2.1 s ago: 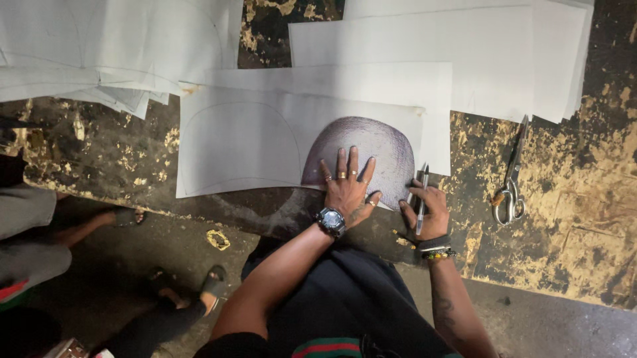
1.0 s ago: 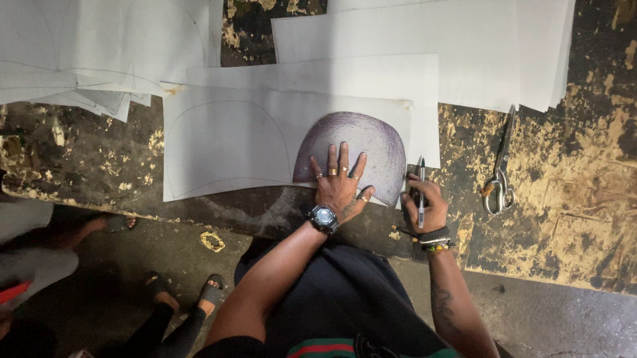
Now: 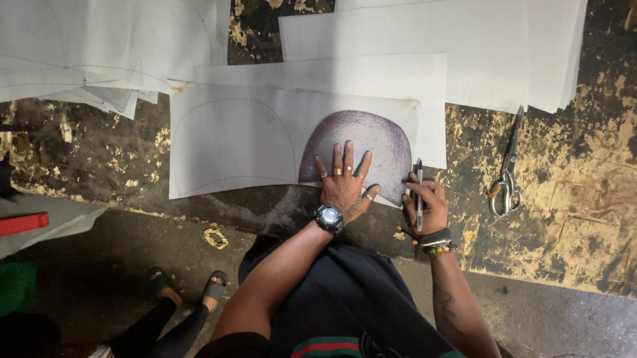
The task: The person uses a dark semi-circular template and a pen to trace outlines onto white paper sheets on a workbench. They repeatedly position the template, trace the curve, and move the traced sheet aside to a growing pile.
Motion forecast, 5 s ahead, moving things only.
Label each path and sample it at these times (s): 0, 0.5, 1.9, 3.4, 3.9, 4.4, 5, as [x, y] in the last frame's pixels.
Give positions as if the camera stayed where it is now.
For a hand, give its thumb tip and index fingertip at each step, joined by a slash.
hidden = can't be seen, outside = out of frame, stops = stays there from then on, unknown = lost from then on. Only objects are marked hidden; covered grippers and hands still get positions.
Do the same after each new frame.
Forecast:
ballpoint pen: [419, 195] [425, 195] [432, 132] [423, 174] [354, 202] [335, 195] [434, 221]
left hand: [377, 188]/[368, 153] [378, 188]/[368, 153] [377, 190]/[370, 154] [364, 187]/[371, 158] [352, 155]/[367, 152] [351, 153]/[371, 153] [354, 150]/[370, 151]
right hand: [406, 197]/[409, 184] [416, 194]/[416, 183] [415, 134]/[427, 145] [401, 171]/[403, 167] [332, 202]/[329, 196] [315, 195]/[317, 189] [410, 213]/[411, 210]

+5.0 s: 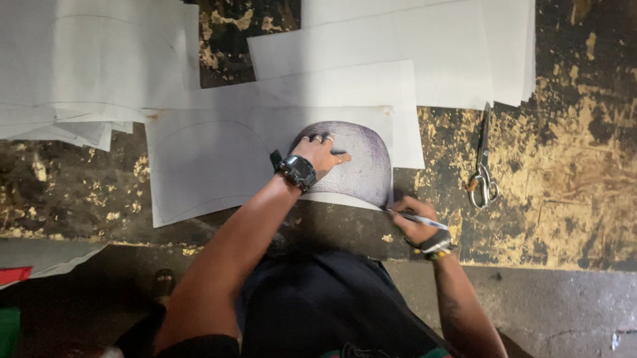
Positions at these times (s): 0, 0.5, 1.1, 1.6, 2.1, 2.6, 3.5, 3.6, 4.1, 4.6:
dark purple semi-circular template: [343, 161] [355, 220] [355, 215] [353, 214] [349, 219] [432, 191] [343, 149] [346, 152] [293, 164] [290, 167]
ballpoint pen: [418, 219] [423, 219] [400, 222] [395, 220] [394, 216] [514, 226] [418, 155] [419, 158] [349, 162] [352, 189]
white paper sheet with stained corners: [271, 154] [271, 154] [296, 146] [134, 66] [102, 63] stops
white paper sheet with curved edge: [302, 92] [302, 92] [302, 92] [302, 92] [304, 107] [304, 113] [345, 176] stops
left hand: [333, 158]/[348, 157] [337, 213]/[341, 187] [196, 136]/[175, 138] [9, 33]/outside [317, 143]/[303, 120] [340, 154]/[348, 139] [270, 219]/[243, 202] [244, 218]/[198, 206] [314, 207]/[297, 172] [321, 205]/[298, 168]
right hand: [394, 214]/[394, 210] [411, 204]/[417, 190] [386, 210]/[400, 195] [381, 207]/[393, 194] [378, 207]/[394, 195] [488, 206]/[491, 202] [393, 146]/[397, 135] [395, 147]/[399, 136] [333, 153]/[341, 134] [333, 205]/[340, 173]

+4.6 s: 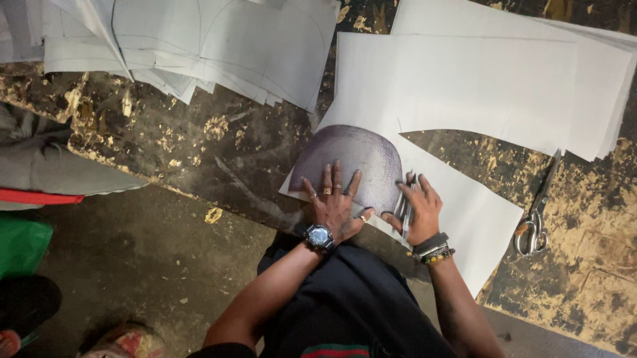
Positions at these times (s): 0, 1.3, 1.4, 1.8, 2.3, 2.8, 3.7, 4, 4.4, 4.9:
ballpoint pen: [408, 205] [412, 212] [413, 212] [414, 218] [413, 219] [414, 218] [377, 182] [320, 160] [306, 170] [331, 151]
right hand: [383, 215]/[400, 185] [388, 225]/[401, 195] [389, 227]/[401, 197] [391, 231]/[400, 201] [390, 230]/[400, 202] [391, 230]/[401, 200] [355, 177]/[348, 168] [302, 175]/[303, 176] [291, 186]/[292, 182] [313, 154]/[315, 154]

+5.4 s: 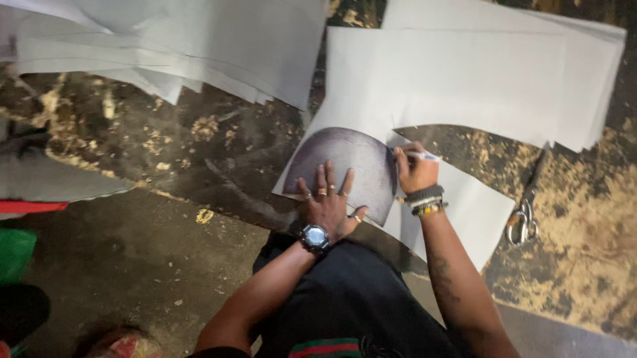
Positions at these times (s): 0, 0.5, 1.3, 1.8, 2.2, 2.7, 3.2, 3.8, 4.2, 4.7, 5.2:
dark purple semi-circular template: [343, 171] [349, 169] [357, 175] [356, 170] [358, 168] [358, 168] [351, 177] [446, 191] [450, 183] [362, 180] [360, 183]
ballpoint pen: [418, 155] [406, 260] [327, 207] [365, 207] [424, 232] [426, 228] [390, 189] [523, 231] [535, 224] [412, 196] [415, 203]
white paper sheet with curved edge: [394, 181] [394, 181] [394, 181] [394, 181] [394, 181] [394, 181] [394, 181] [397, 189] [347, 141] [329, 113] [329, 113]
left hand: [365, 209]/[351, 169] [364, 210]/[355, 169] [336, 171]/[361, 170] [324, 180]/[361, 167] [318, 182]/[364, 165] [323, 185]/[365, 162] [329, 175]/[304, 150] [324, 158]/[308, 145] [282, 86]/[272, 59] [359, 208]/[359, 174] [357, 210]/[357, 174]
right hand: [396, 149]/[398, 151] [380, 249]/[382, 245] [311, 209]/[304, 200] [350, 211]/[349, 202] [403, 228]/[404, 227] [419, 228]/[414, 230] [377, 200]/[404, 189] [487, 217]/[495, 219] [496, 216]/[500, 213] [402, 210]/[405, 205] [398, 210]/[403, 206]

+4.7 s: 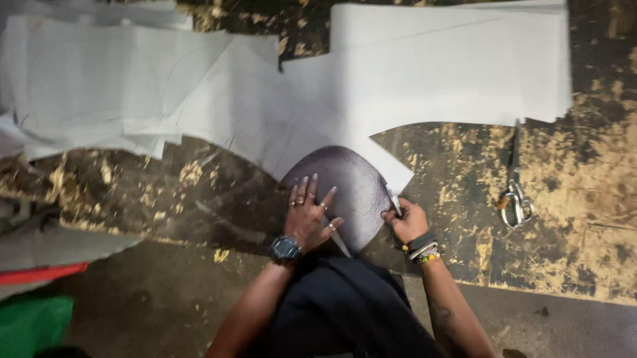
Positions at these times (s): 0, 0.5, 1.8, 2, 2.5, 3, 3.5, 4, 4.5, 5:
ballpoint pen: [393, 199] [397, 206] [437, 202] [394, 175] [307, 161] [306, 157] [349, 143] [394, 213] [373, 248] [318, 202]
left hand: [339, 219]/[333, 187] [339, 221]/[333, 187] [339, 223]/[333, 188] [338, 223]/[331, 186] [341, 224]/[329, 187] [340, 224]/[327, 191] [339, 225]/[332, 187] [340, 222]/[332, 184] [340, 213]/[336, 185] [343, 158]/[322, 166]
right hand: [386, 214]/[389, 209] [383, 215]/[387, 211] [423, 191]/[410, 193] [379, 171]/[369, 174] [290, 170]/[291, 166] [290, 166]/[291, 163] [332, 143]/[334, 143] [382, 196]/[389, 199] [347, 250]/[344, 247] [303, 196]/[298, 189]

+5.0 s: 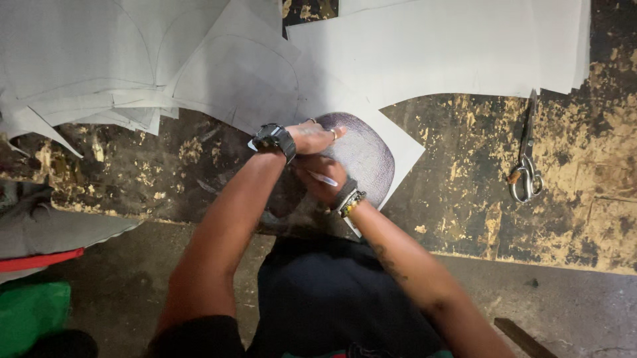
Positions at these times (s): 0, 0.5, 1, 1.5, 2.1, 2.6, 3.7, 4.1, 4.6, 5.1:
dark purple semi-circular template: [343, 163] [342, 162] [342, 158] [349, 157] [356, 198] [360, 200] [344, 195] [344, 189] [346, 190] [341, 195]
ballpoint pen: [317, 176] [311, 171] [371, 213] [429, 220] [409, 190] [414, 195] [394, 193] [386, 185] [378, 176] [354, 190]
white paper sheet with curved edge: [302, 101] [302, 101] [302, 101] [302, 101] [305, 99] [312, 110] [158, 38] [144, 32] [136, 34] [136, 34]
white paper sheet with curved edge: [413, 51] [413, 51] [413, 51] [413, 51] [413, 51] [413, 51] [413, 51] [413, 51] [421, 31] [422, 39]
left hand: [345, 129]/[322, 139] [344, 129]/[322, 144] [343, 129]/[319, 136] [342, 160]/[335, 134] [254, 88]/[221, 69] [240, 74]/[214, 46] [221, 65]/[184, 30] [236, 63]/[215, 32] [329, 104]/[301, 90] [316, 103]/[305, 92]
right hand: [301, 170]/[296, 163] [298, 167]/[293, 160] [356, 208]/[353, 206] [409, 209]/[399, 205] [388, 191]/[408, 169] [392, 195]/[411, 174] [372, 193]/[393, 173] [363, 192]/[384, 170] [355, 195]/[376, 161] [340, 210]/[353, 170]

